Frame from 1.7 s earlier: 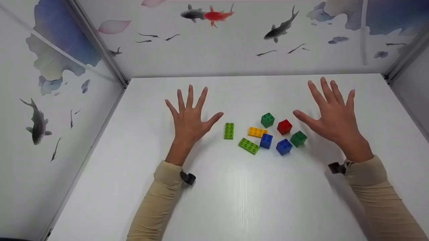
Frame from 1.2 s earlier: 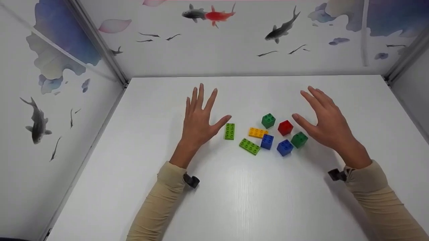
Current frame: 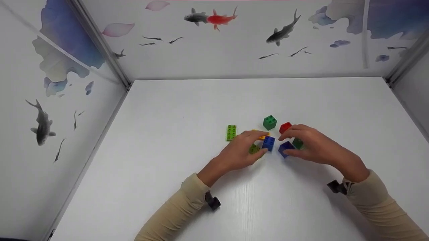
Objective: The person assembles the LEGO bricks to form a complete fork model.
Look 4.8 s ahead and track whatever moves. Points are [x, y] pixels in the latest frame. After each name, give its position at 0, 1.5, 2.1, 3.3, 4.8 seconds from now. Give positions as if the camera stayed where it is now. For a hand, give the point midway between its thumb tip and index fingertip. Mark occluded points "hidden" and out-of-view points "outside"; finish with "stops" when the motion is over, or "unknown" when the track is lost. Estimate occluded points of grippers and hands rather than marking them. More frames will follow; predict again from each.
blue square brick: [269, 143] [269, 151] [269, 154] [269, 155] [268, 149]
blue square brick: [286, 149] [280, 139] [272, 147] [271, 147] [270, 141]
left hand: [270, 143] [271, 151] [269, 152] [269, 152] [270, 147]
right hand: [285, 149] [280, 143] [275, 149] [273, 149] [273, 145]

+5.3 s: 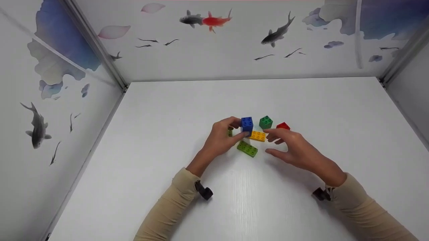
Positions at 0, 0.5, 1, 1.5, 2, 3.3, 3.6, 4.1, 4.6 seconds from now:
lime green 2x4 plate: [229, 133] [229, 133] [229, 133] [226, 132] [226, 132] [242, 147] [243, 155] stops
lime green 2x4 plate: [247, 149] [247, 149] [247, 149] [246, 148] [247, 148] [267, 154] [266, 155] stops
left hand: [249, 129] [242, 128] [239, 130] [229, 134] [227, 137] [239, 150] [240, 157] stops
right hand: [268, 143] [264, 151] [260, 150] [252, 153] [253, 152] [274, 156] [273, 157] [271, 158] [269, 159]

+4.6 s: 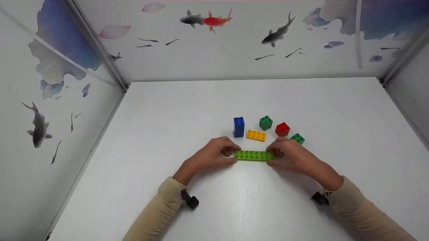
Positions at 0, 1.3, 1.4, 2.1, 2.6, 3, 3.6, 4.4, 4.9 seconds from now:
dark green square brick: [298, 139] [296, 141] [296, 141] [276, 147] [272, 152] stops
right hand: [269, 159] [297, 141] [297, 141] [280, 148] [276, 152] [275, 154] [272, 155] stops

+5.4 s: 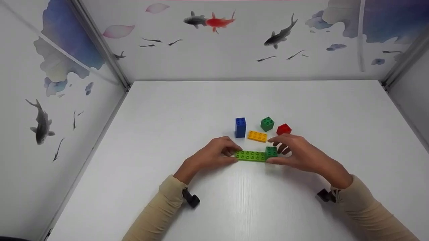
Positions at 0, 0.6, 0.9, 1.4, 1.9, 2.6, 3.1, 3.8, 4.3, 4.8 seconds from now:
red square brick: [284, 130] [284, 130] [283, 133] [286, 137] [273, 131] [255, 149] stops
right hand: [271, 153] [286, 133] [285, 136] [288, 138] [277, 132] [258, 151] stops

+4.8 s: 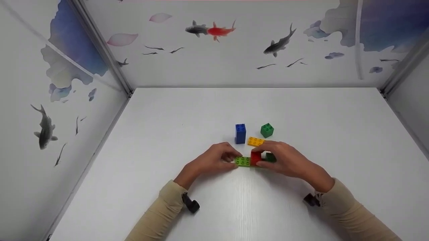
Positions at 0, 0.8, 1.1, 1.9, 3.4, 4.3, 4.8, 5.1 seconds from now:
dark green square brick: [267, 131] [267, 131] [268, 132] [273, 134] [240, 157] stops
right hand: [257, 160] [271, 135] [273, 136] [277, 136] [246, 160] stops

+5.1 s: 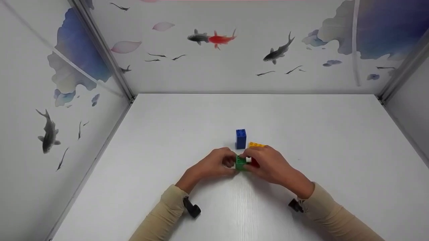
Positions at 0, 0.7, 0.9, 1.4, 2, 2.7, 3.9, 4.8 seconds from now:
lime green 2x4 plate: hidden hidden hidden hidden [248, 167] [247, 167] [247, 166] [246, 148]
lime green 2x4 plate: hidden hidden hidden hidden hidden [264, 167] [263, 167] [262, 147]
yellow 2x4 plate: [257, 145] [257, 145] [257, 145] [257, 145] [257, 145] [258, 148] [263, 149] [253, 170]
dark green square brick: [271, 163] [271, 163] [271, 163] [271, 163] [271, 163] [271, 163] [270, 164] [270, 141]
red square brick: [255, 162] [255, 162] [255, 162] [255, 162] [255, 162] [256, 163] [254, 162] [254, 142]
dark green square brick: [241, 163] [241, 163] [241, 163] [241, 162] [241, 162] [241, 163] [240, 161] [238, 143]
left hand: [241, 168] [242, 168] [242, 168] [242, 168] [241, 168] [241, 168] [242, 166] [241, 150]
right hand: [246, 165] [246, 165] [246, 165] [246, 165] [257, 164] [268, 151] [273, 151] [263, 171]

